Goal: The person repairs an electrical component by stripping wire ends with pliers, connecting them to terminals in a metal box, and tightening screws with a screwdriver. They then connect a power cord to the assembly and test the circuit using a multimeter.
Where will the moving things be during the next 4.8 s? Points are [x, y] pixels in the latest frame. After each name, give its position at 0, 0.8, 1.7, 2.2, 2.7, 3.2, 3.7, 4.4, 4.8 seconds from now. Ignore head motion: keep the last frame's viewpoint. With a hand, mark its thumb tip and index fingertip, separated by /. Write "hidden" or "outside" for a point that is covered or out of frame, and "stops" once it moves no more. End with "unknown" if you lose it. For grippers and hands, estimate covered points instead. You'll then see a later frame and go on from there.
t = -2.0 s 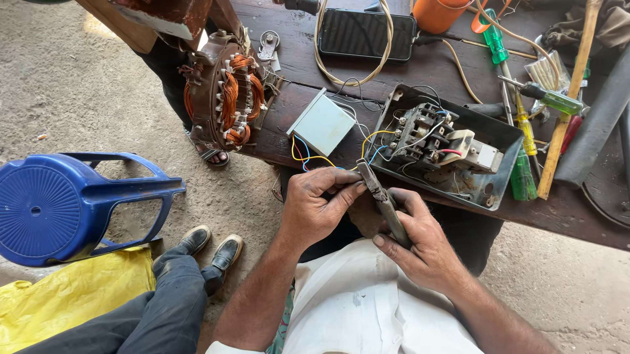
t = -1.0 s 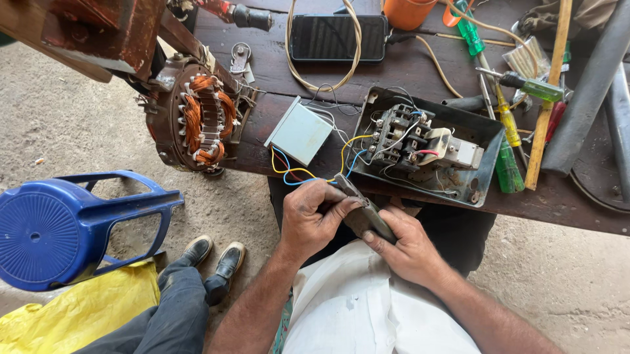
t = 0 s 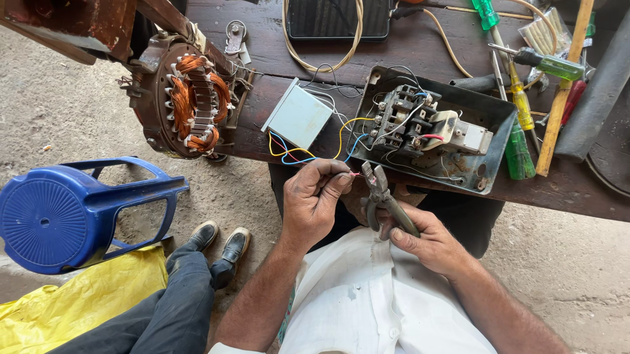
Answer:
dark-handled pliers: [382, 198] [379, 206] [391, 207] [388, 200] [387, 203] [389, 207] [400, 224] [388, 200] [384, 204]
left hand: [346, 177]/[346, 172] [347, 177]/[348, 171] [352, 177]/[351, 173] [365, 182]/[358, 177] [357, 179]/[353, 173] [359, 181]/[358, 171] [352, 177]/[354, 170] [362, 184]/[361, 177] [366, 200]/[346, 196]
right hand: [393, 236]/[375, 219] [387, 236]/[376, 242] [408, 245]/[387, 247] [394, 243]/[385, 244] [379, 242]/[380, 239] [384, 241]/[372, 233] [406, 254]/[393, 262] [374, 235]/[371, 202] [372, 242]/[378, 238]

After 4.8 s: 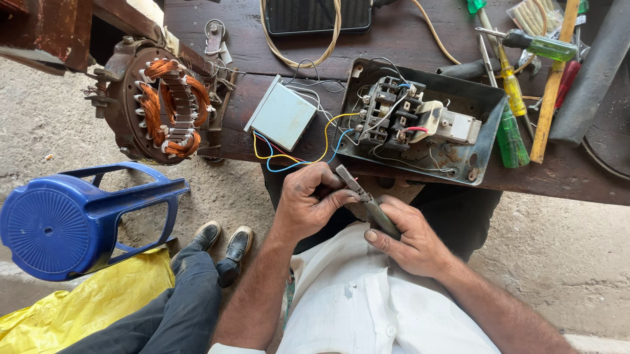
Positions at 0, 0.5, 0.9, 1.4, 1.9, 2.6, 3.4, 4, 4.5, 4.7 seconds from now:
dark-handled pliers: [369, 202] [372, 193] [573, 124] [524, 97] stops
thin red wire: [290, 159] [292, 159] [310, 157] [303, 157] [299, 156] [296, 153] [290, 153] [286, 156] [274, 161] [273, 160]
left hand: [356, 197]/[336, 194] [361, 191]/[343, 189] [362, 185]/[359, 177] [367, 186]/[363, 177] [370, 188]/[369, 175] [372, 185]/[371, 172] [378, 184]/[372, 177] [373, 177]/[372, 168] [367, 169]/[366, 161] [366, 167]/[366, 161]
right hand: [366, 239]/[373, 235] [366, 231]/[363, 209] [531, 171]/[571, 161] [433, 186]/[446, 173] [388, 189]/[389, 169] [386, 197]/[400, 175] [389, 179]/[393, 169] [380, 157]/[390, 151] [404, 169]/[382, 150] [395, 171]/[382, 153]

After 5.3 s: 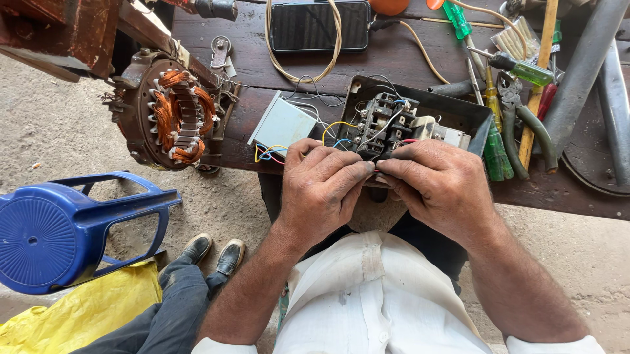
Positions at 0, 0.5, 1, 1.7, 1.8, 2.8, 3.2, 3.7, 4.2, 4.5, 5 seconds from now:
thin red wire: [280, 162] hidden hidden [317, 155] hidden hidden hidden hidden hidden hidden hidden
screwdriver with green and black handle: [520, 68] [520, 68] [520, 68] [516, 71] [511, 71] [363, 114] [337, 114] [340, 111] [343, 108] stops
left hand: [368, 174]/[370, 169] [357, 140]/[359, 137] [351, 116]/[356, 103] [352, 116]/[350, 105] [348, 113]/[347, 106] [339, 119]/[340, 113] stops
right hand: [385, 180]/[383, 163] [393, 173]/[406, 143] [530, 132]/[538, 116] [517, 102]/[538, 78] [507, 101]/[529, 73] [389, 101]/[402, 93] [358, 104]/[369, 94] [357, 109]/[364, 98] [372, 61]/[363, 83] [371, 46]/[367, 49] [354, 60]/[358, 59]

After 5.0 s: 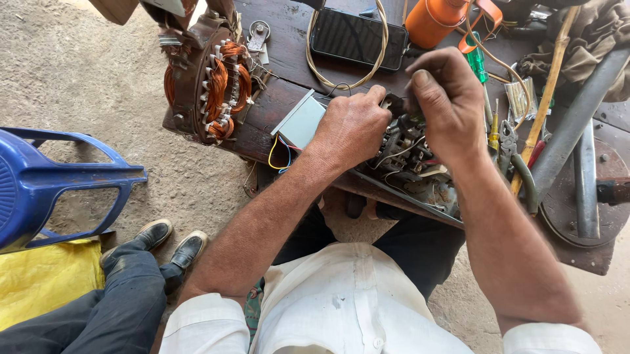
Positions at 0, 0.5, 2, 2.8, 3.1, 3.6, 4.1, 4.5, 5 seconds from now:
thin red wire: hidden hidden [293, 145] [294, 147] [294, 146] [293, 145] [323, 145] [348, 145] [383, 145]
screwdriver with green and black handle: [415, 116] [409, 112] hidden hidden hidden [405, 118] [475, 107] [542, 97] [531, 142]
light grey control module: [300, 121] [300, 121] [300, 121] [300, 121] [300, 121] [300, 121] [300, 121] [300, 121] [317, 123]
left hand: [370, 126]/[371, 124] [371, 126]/[371, 121] [371, 122]/[373, 119] [372, 122]/[377, 119] [374, 124]/[379, 121] [372, 123]/[380, 119] [374, 121]/[373, 118] [375, 115]/[374, 99] [325, 146]/[299, 101]
right hand: [416, 74]/[416, 75] [406, 119]/[414, 102] [406, 124]/[414, 104] [406, 119]/[408, 93] [398, 120]/[418, 106] [398, 122]/[421, 110] [404, 113]/[430, 108] [555, 101]/[560, 94] [533, 150]/[545, 141]

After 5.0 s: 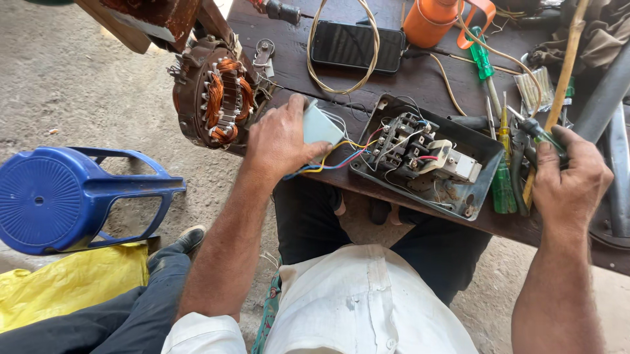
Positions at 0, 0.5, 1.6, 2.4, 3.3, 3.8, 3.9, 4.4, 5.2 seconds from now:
cream twisted power cord: [341, 91] [341, 91] [341, 91] [352, 46] [384, 166] [390, 206] [384, 222] [366, 240] [358, 253]
left hand: [326, 149]/[299, 108] [332, 161]/[312, 107] [335, 141]/[309, 100] [371, 9]/outside [382, 169]/[388, 155] [390, 225]/[391, 173] [399, 213]/[400, 171] [402, 212]/[427, 188] [407, 218]/[421, 198]
right hand: [544, 140]/[557, 130] [546, 142]/[555, 131] [534, 142]/[558, 129] [517, 178]/[534, 168] [478, 165]/[488, 136] [463, 189]/[479, 184] [424, 216]/[438, 208] [384, 253]/[389, 243] [416, 199]/[428, 182]

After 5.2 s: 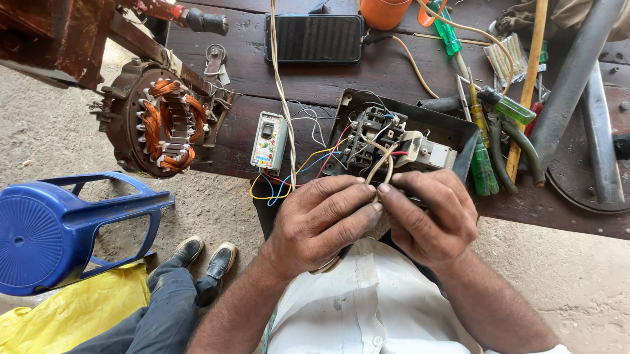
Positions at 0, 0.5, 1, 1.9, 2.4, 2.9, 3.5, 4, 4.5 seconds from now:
cream twisted power cord: [330, 261] [372, 263] [369, 264] [343, 262] [317, 226] [321, 220] [324, 220] [327, 220] [333, 213]
left hand: [368, 223]/[377, 204] [391, 228]/[392, 219] [381, 233]/[385, 219] [356, 223]/[355, 218] [330, 170]/[331, 169] [331, 170]/[335, 165] [336, 170]/[341, 166] [343, 175]/[348, 169] [344, 165]/[352, 160]
right hand: [377, 202]/[384, 185] [434, 235]/[433, 237] [423, 244]/[426, 235] [410, 226]/[414, 222] [408, 207]/[410, 210] [414, 198]/[422, 196] [421, 202]/[426, 201] [426, 186]/[432, 189] [433, 161]/[439, 166]

